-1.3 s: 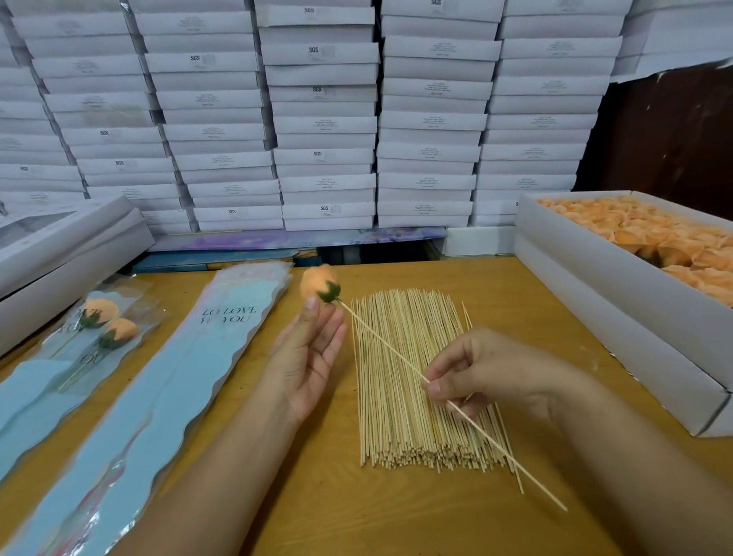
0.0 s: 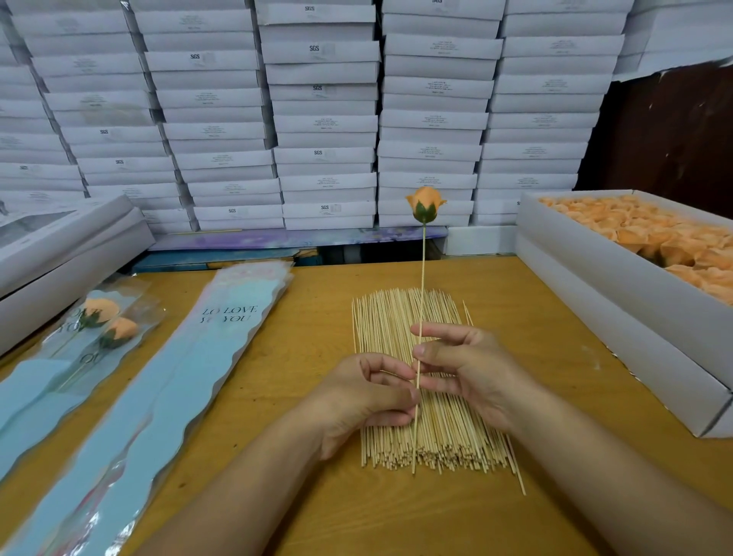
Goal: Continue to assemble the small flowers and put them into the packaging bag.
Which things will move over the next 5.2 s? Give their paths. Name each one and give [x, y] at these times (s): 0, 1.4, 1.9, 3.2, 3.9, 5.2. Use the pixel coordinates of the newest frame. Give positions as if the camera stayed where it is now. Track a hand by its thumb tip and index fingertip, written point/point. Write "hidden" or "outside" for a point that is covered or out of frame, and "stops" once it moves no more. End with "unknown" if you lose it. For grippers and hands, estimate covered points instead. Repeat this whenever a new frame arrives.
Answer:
blue LOVE YOU packaging sleeve: [172, 384] [186, 385] [176, 386] [233, 389] [393, 450] [392, 510]
left hand: [418, 404]/[414, 378] [225, 342]/[187, 337] [212, 334]/[193, 336] [259, 319]/[253, 312] [389, 401]/[394, 387] [391, 370]/[395, 379]

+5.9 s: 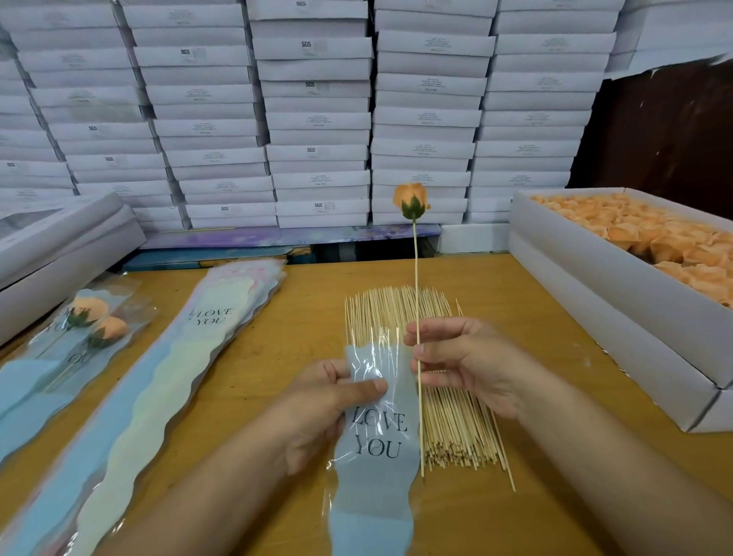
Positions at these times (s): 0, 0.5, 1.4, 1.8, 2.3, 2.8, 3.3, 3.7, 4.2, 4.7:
orange rose on a wooden stick: [411, 202] [423, 192] [418, 143] [395, 175] [384, 173] [420, 152] [456, 124] [428, 143] [418, 164] [363, 220]
blue LOVE YOU packaging sleeve: [372, 510] [365, 515] [363, 522] [362, 516] [364, 511] [363, 518] [362, 520] [361, 516] [358, 510] [359, 517]
left hand: [386, 391]/[387, 385] [398, 405]/[390, 382] [396, 410]/[392, 386] [391, 402]/[388, 381] [388, 395]/[385, 375] [391, 405]/[389, 378] [390, 406]/[388, 379] [386, 400]/[384, 374] [382, 388]/[377, 369] [388, 396]/[386, 376]
right hand: [411, 359]/[402, 335] [419, 345]/[410, 322] [402, 264]/[401, 246] [389, 302]/[385, 282] [377, 314]/[374, 292] [397, 280]/[396, 262] [425, 242]/[426, 226] [413, 263]/[412, 248] [381, 315]/[382, 302] [386, 265]/[389, 269]

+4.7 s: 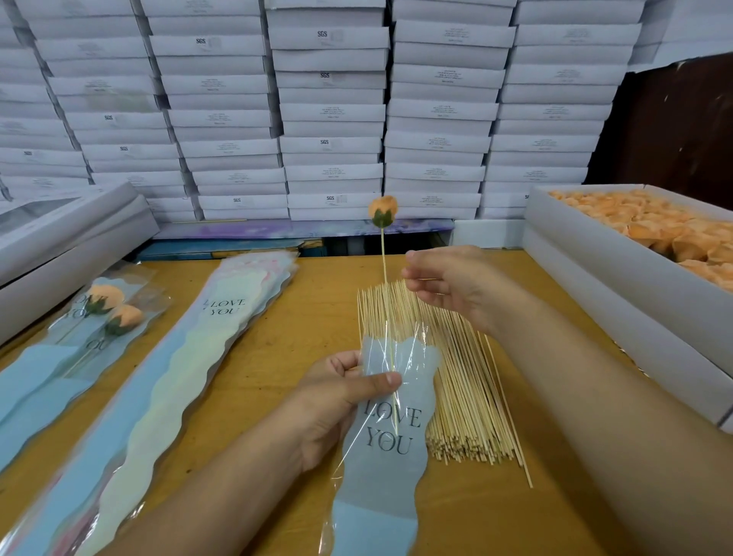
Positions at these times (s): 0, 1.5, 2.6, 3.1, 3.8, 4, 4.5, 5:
orange rose on a wooden stick: [383, 212] [392, 214] [390, 278] [391, 281] [384, 315] [382, 323] [369, 330] [370, 338]
blue LOVE YOU packaging sleeve: [376, 508] [368, 506] [364, 506] [369, 507] [363, 502] [360, 503] [342, 500] [338, 498]
left hand: [405, 389]/[402, 369] [395, 381]/[395, 363] [390, 376]/[390, 358] [393, 374]/[391, 361] [388, 374]/[391, 359] [387, 376]/[390, 360] [372, 353]/[374, 346] [362, 337]/[373, 344]
right hand: [403, 258]/[406, 262] [374, 298]/[373, 302] [372, 309]/[378, 315] [389, 253]/[388, 245] [381, 292]/[373, 286] [381, 297]/[370, 292] [370, 305]/[361, 304] [364, 304]/[357, 317]

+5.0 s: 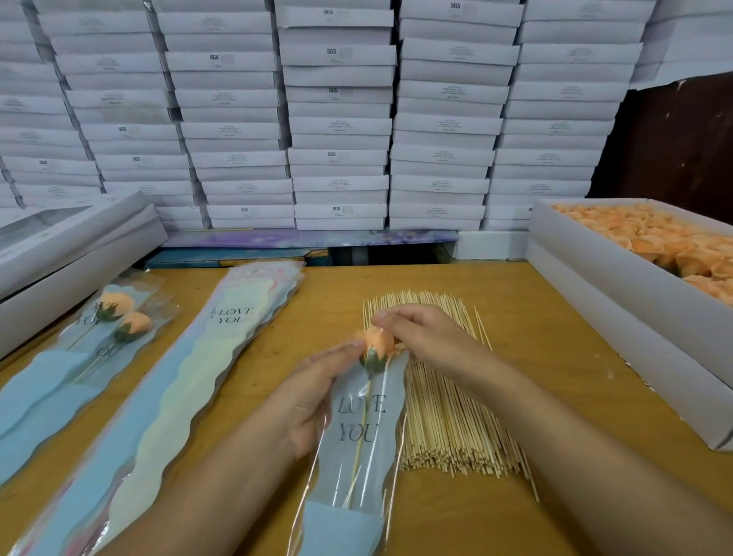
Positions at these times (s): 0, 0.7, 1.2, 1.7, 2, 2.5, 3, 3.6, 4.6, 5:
orange rose on a wooden stick: [377, 349] [369, 388] [373, 390] [379, 368] [412, 331] [392, 323] [395, 315] [417, 298] hidden hidden
blue LOVE YOU packaging sleeve: [345, 509] [320, 516] [357, 507] [368, 479] [375, 437] [374, 429] [382, 424] [369, 411] hidden hidden
left hand: [369, 348]/[379, 354] [365, 350]/[362, 346] [352, 344]/[356, 337] [359, 331]/[371, 335] [408, 385]/[409, 377] [400, 393]/[393, 377] [405, 397]/[403, 382] [386, 400]/[391, 397] unknown
right hand: [372, 315]/[364, 328] [366, 330]/[357, 323] [372, 321]/[382, 290] [370, 352]/[371, 358] [410, 309]/[405, 326] [391, 358]/[390, 351] [399, 352]/[399, 341] [414, 333]/[416, 323] unknown

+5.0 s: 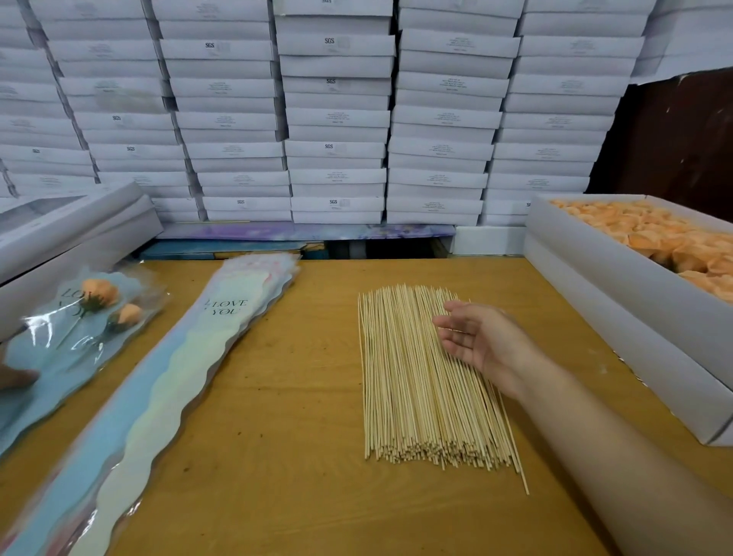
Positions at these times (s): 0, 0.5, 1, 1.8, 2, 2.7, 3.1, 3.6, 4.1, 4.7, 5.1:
orange rose head: hidden hidden hidden hidden hidden hidden hidden hidden [587, 230] [389, 356] [379, 363]

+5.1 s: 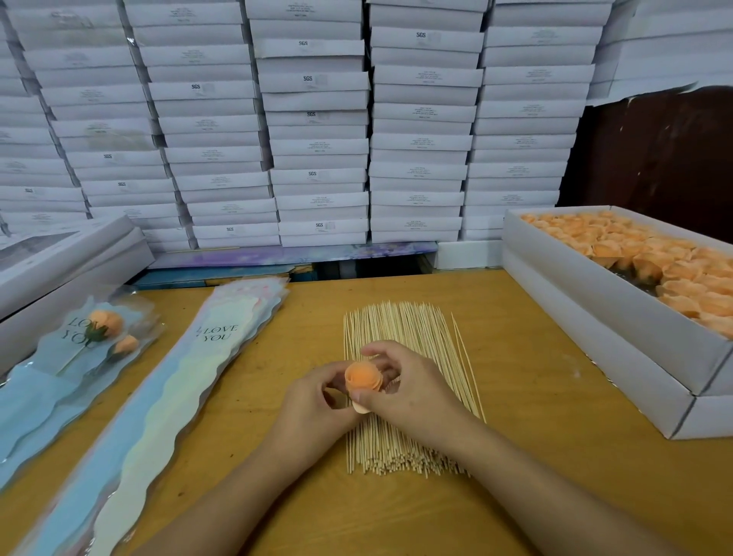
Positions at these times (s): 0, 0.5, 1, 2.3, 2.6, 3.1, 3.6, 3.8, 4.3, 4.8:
orange rose head: [363, 378] [350, 371] [341, 364] [302, 331] [300, 319] [306, 321] stops
wooden stick: [478, 399] [478, 399] [481, 407] [440, 363] [427, 371] [428, 372] [429, 375] stops
left hand: [372, 402]/[372, 371] [365, 384]/[367, 366] [356, 371]/[355, 375] [312, 338]/[321, 335] [310, 321]/[318, 320] [317, 326]/[324, 323] [318, 326]/[327, 325] stops
right hand: [351, 389]/[357, 345] [428, 338]/[422, 321] [476, 374]/[490, 375] [435, 367]/[428, 364] [421, 373]/[417, 370] [422, 374]/[418, 373] [423, 376]/[417, 374] [423, 376]/[417, 373] [424, 377]/[417, 374] [418, 369]/[409, 365]

